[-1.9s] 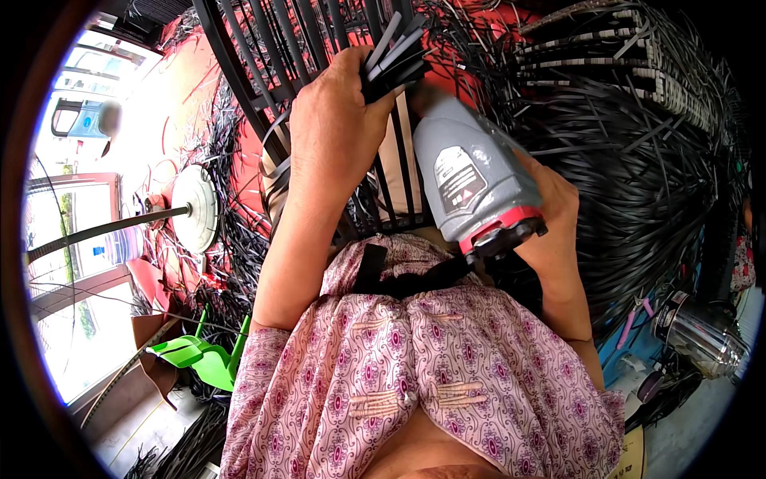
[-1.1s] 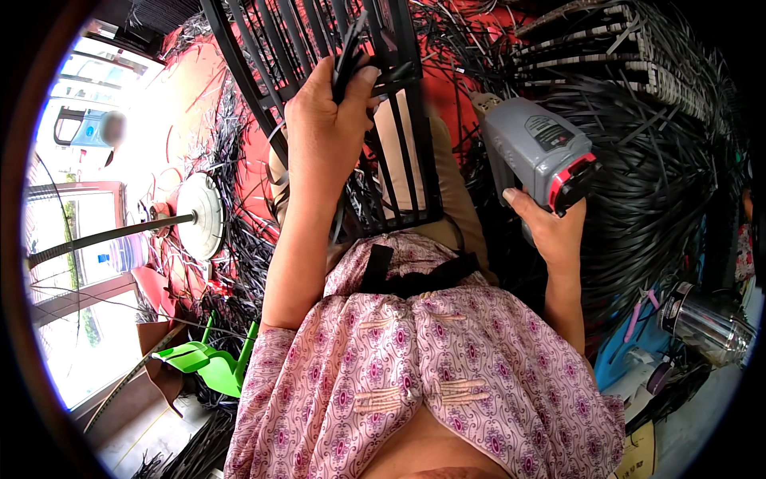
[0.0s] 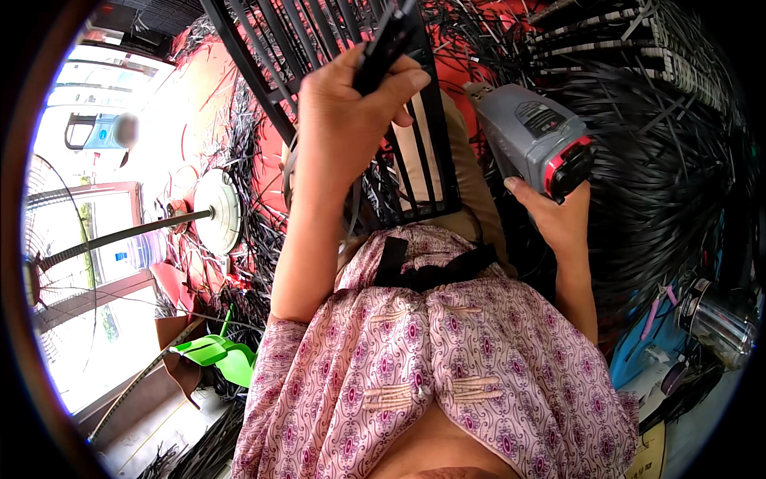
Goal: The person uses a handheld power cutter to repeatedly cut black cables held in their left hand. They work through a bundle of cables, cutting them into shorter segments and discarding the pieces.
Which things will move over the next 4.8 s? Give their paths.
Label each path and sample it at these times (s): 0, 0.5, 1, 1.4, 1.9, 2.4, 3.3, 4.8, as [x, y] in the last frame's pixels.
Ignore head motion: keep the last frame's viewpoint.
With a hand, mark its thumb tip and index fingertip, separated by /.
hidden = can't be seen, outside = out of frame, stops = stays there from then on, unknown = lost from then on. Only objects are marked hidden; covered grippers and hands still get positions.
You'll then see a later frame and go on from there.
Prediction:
grey and red pneumatic staple gun: [530, 138] [519, 142] [524, 142] [534, 143] [531, 146] [521, 155] hidden [705, 125]
bundle of black plastic strips: [378, 60] [406, 64] [354, 78] [330, 44] [388, 65] [398, 50] [403, 62] [358, 38]
black slatted frame: [353, 84] [353, 84] [353, 84] [353, 84] [353, 84] [353, 84] [353, 84] [355, 55]
left hand: [421, 74]/[411, 73] [424, 77]/[393, 83] [399, 91]/[406, 75] [407, 56]/[397, 19] [407, 82]/[386, 60] [399, 78]/[380, 36] [401, 83]/[390, 43] [380, 40]/[374, 38]

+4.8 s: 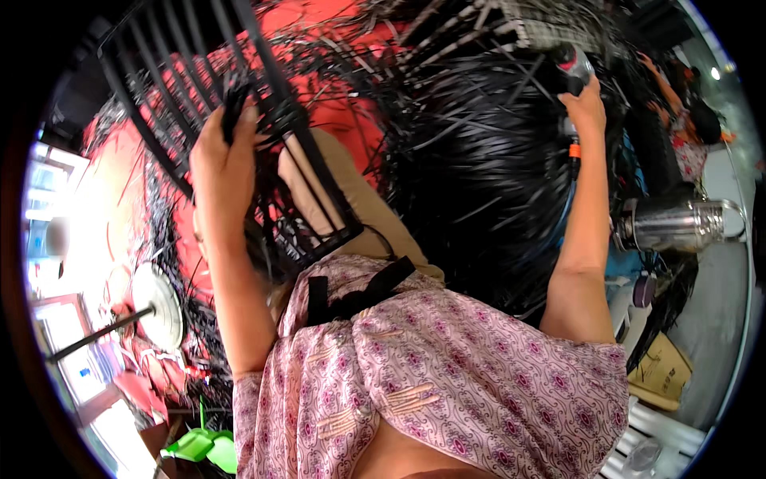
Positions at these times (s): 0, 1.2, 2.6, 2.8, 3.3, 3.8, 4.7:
grey and red pneumatic staple gun: [573, 72] [571, 115] stops
bundle of black plastic strips: [235, 110] [235, 125] [177, 193] [132, 234] [115, 361] [118, 333] [170, 301]
black slatted frame: [233, 126] [248, 151] [231, 179] [227, 186] [228, 195] stops
left hand: [250, 107]/[248, 107] [252, 120]/[250, 120] [196, 173]/[227, 183] [142, 204]/[169, 209] [100, 353]/[123, 351] [117, 335]/[105, 321] [166, 306]/[192, 297]
right hand: [563, 93]/[592, 77] [307, 127]/[302, 129] [277, 145]/[274, 131] [251, 164]/[245, 142] [229, 359]/[194, 325] [181, 372]/[182, 372] [210, 364]/[212, 368]

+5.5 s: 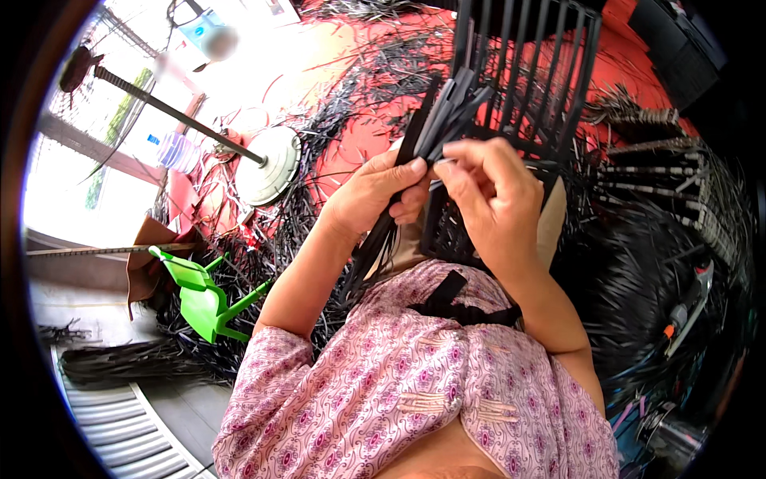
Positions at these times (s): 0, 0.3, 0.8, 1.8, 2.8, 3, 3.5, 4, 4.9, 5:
grey and red pneumatic staple gun: [689, 302] [689, 302] [689, 302] [698, 283] [583, 283] [563, 275] [561, 264] stops
bundle of black plastic strips: [419, 146] [468, 152] [457, 158] [505, 159] [501, 152] [499, 153] stops
left hand: [418, 159]/[429, 174] [466, 183]/[468, 185] [462, 178]/[461, 177] [510, 186]/[499, 184] [510, 175]/[500, 175] stops
right hand: [438, 173]/[451, 163] [467, 153]/[477, 156] [512, 158]/[508, 154] [685, 291]/[702, 294] [553, 302]/[569, 289] [538, 297]/[562, 271] [534, 287]/[569, 252] stops

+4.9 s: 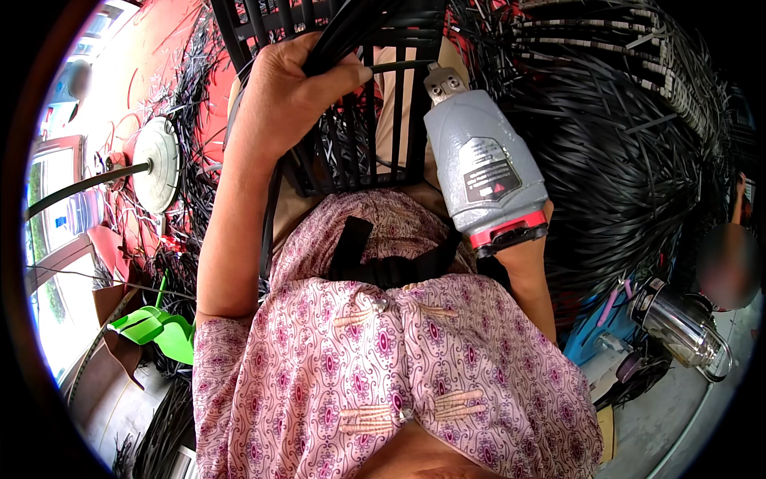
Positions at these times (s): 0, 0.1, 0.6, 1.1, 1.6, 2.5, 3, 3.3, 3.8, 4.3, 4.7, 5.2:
grey and red pneumatic staple gun: [483, 165] [483, 166] [486, 166] [484, 162] [487, 159] [553, 183] [543, 195] [544, 194] [538, 189] [505, 182] [475, 169] [468, 164]
bundle of black plastic strips: [330, 48] [330, 48] [330, 46] [329, 46] [329, 42] [105, 196] [349, 106] [340, 85] [310, 77] [315, 61] stops
left hand: [359, 74]/[353, 72] [359, 73]/[353, 71] [357, 73]/[354, 69] [354, 73]/[352, 70] [356, 67]/[352, 66] [62, 175]/[90, 147] [370, 137]/[355, 167] [373, 111]/[371, 116] [355, 105]/[357, 89] [355, 78]/[349, 77] [350, 76]/[343, 74] [349, 75]/[344, 72]
right hand: [454, 208]/[496, 145] [453, 208]/[495, 145] [453, 211]/[493, 149] [451, 208]/[493, 147] [456, 188]/[482, 136] [512, 219]/[533, 206] [498, 231]/[514, 226] [497, 229]/[512, 229] [490, 225]/[510, 215] [473, 223]/[503, 183] [465, 204]/[492, 160] [462, 199]/[489, 156]

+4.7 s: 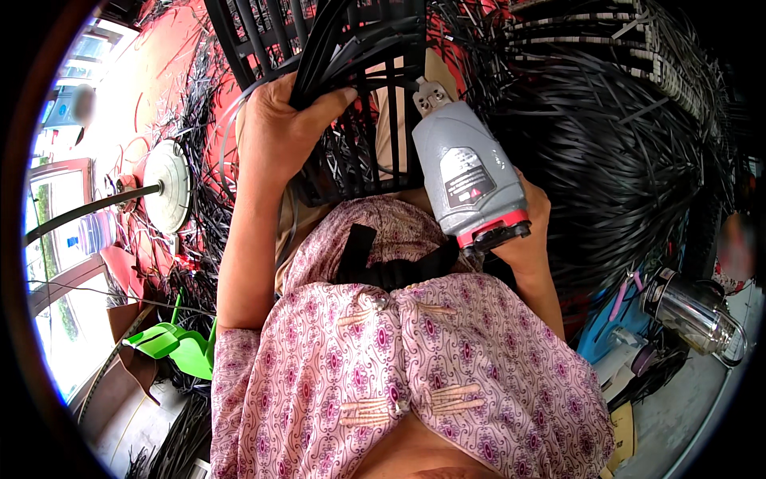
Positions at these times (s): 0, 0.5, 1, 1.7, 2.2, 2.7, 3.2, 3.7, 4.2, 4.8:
grey and red pneumatic staple gun: [468, 171] [462, 167] [523, 168] [543, 181] [527, 184] [501, 183] [469, 169] [464, 165] [483, 165] [505, 168]
bundle of black plastic strips: [309, 79] [307, 79] [262, 82] [189, 134] [331, 86] [359, 87] [360, 80] [359, 82] [361, 75] [300, 63]
left hand: [344, 94]/[337, 93] [343, 94]/[338, 91] [290, 83]/[308, 98] [211, 156]/[271, 133] [371, 103]/[374, 111] [376, 95]/[363, 96] [375, 91]/[358, 92] [376, 92]/[360, 89] [376, 85]/[364, 78] [325, 58]/[324, 71]
right hand: [461, 206]/[483, 162] [459, 201]/[481, 158] [479, 213]/[501, 183] [501, 219]/[521, 208] [490, 225]/[513, 206] [481, 219]/[502, 181] [467, 202]/[486, 160] [465, 196]/[482, 157] [465, 201]/[485, 162] [475, 208]/[494, 191]

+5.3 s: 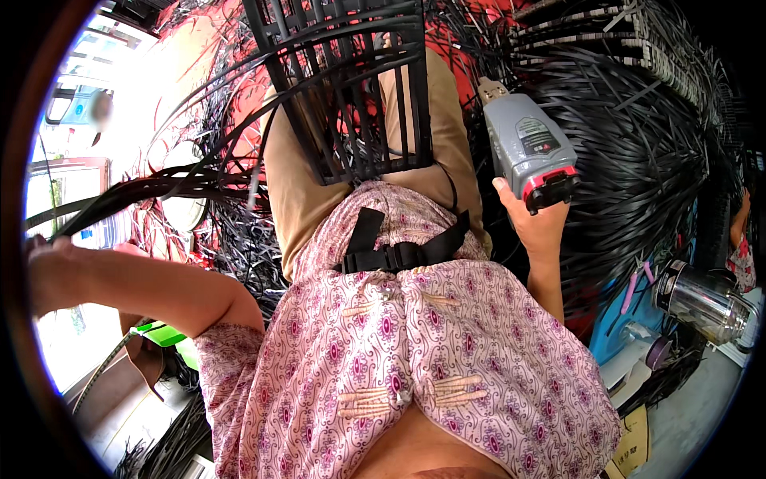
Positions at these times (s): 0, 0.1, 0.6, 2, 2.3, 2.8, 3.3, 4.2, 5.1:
grey and red pneumatic staple gun: [528, 144] [526, 146] [522, 156] [504, 147] [487, 141] [471, 139] [469, 136] [539, 161] [522, 162]
bundle of black plastic strips: [96, 210] [118, 151] [366, 77] [333, 68] [333, 67] [332, 67] [333, 66] [137, 171] [363, 86]
right hand: [495, 186]/[513, 170] [494, 187]/[512, 176] [497, 195]/[512, 184] [479, 186]/[499, 162] [474, 182]/[489, 139] [469, 174]/[484, 125] [466, 169]/[480, 122] [503, 195]/[519, 192] [492, 202]/[511, 188]

